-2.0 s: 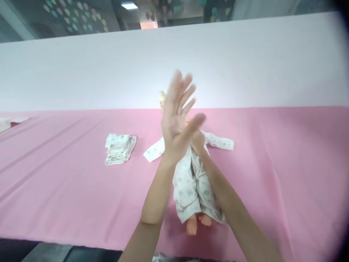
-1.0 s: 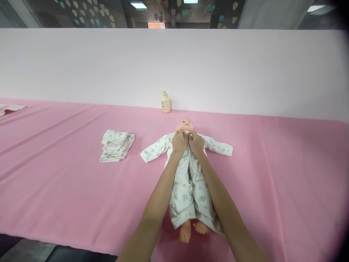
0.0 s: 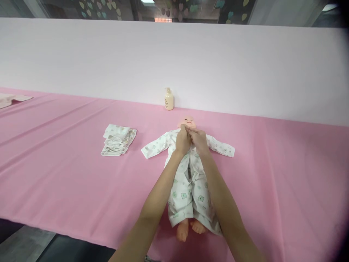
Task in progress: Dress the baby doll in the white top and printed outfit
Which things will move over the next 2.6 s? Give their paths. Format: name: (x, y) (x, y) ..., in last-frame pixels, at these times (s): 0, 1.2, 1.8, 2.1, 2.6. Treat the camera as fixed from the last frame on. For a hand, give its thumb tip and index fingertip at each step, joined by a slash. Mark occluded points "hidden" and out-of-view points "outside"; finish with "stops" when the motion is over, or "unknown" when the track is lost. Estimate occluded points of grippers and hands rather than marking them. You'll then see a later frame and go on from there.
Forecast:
left hand: (187, 131)/(190, 130) (187, 137)/(188, 143) (189, 137)/(189, 143) (190, 150)/(190, 152) (185, 154)/(188, 156)
right hand: (191, 131)/(185, 129) (193, 140)/(190, 140) (193, 142)/(188, 132) (197, 150)/(194, 153) (194, 155)/(193, 155)

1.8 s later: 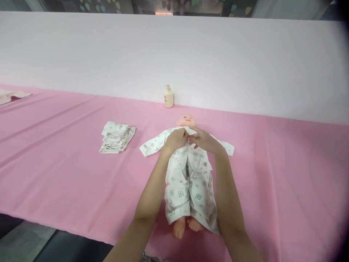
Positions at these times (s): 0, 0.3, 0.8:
left hand: (187, 135)/(187, 141) (188, 148)/(187, 151) (183, 152)/(186, 155)
right hand: (191, 141)/(186, 130) (195, 149)/(192, 152) (192, 154)/(191, 154)

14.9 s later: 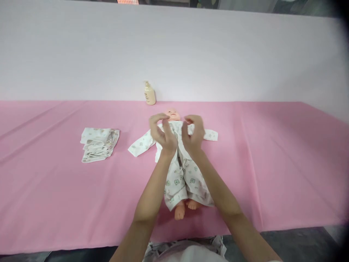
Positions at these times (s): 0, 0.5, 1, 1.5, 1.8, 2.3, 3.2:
printed baby pants: (184, 180) (184, 180) (184, 180) (183, 172) (184, 176) (183, 182) (186, 193)
left hand: (161, 121)/(166, 119) (178, 132)/(176, 128) (138, 129)/(136, 122) (177, 139)/(176, 132) (180, 163)/(181, 152) (181, 188)/(174, 170) (177, 219)/(181, 191)
right hand: (183, 129)/(181, 123) (183, 128)/(180, 128) (205, 125)/(203, 122) (179, 140)/(179, 132) (184, 162)/(184, 150) (189, 184)/(190, 170) (196, 211)/(192, 195)

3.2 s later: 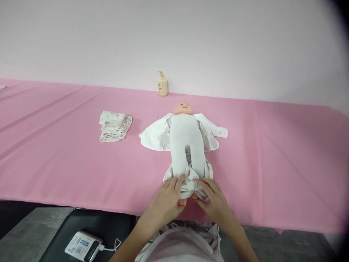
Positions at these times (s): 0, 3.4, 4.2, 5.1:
printed baby pants: (189, 182) (196, 216) hidden (204, 237)
left hand: (180, 200)/(186, 176) (164, 184)/(151, 183) unknown
right hand: (198, 196)/(196, 181) (246, 199)/(246, 201) unknown

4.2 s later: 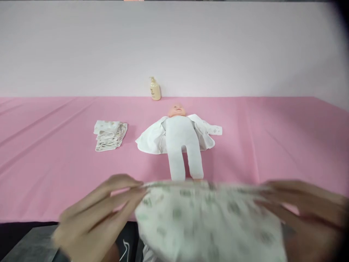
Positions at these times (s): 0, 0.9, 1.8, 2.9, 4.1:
printed baby pants: hidden (201, 220) (238, 188) (98, 165) (98, 165)

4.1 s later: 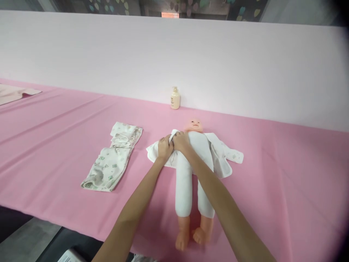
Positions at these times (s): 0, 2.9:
baby doll with white cloth body: (195, 164) (168, 137)
printed long-sleeved baby top: (194, 153) (208, 158)
left hand: (170, 142)/(171, 135) (165, 137)/(160, 121)
right hand: (174, 142)/(174, 138) (173, 130)/(176, 129)

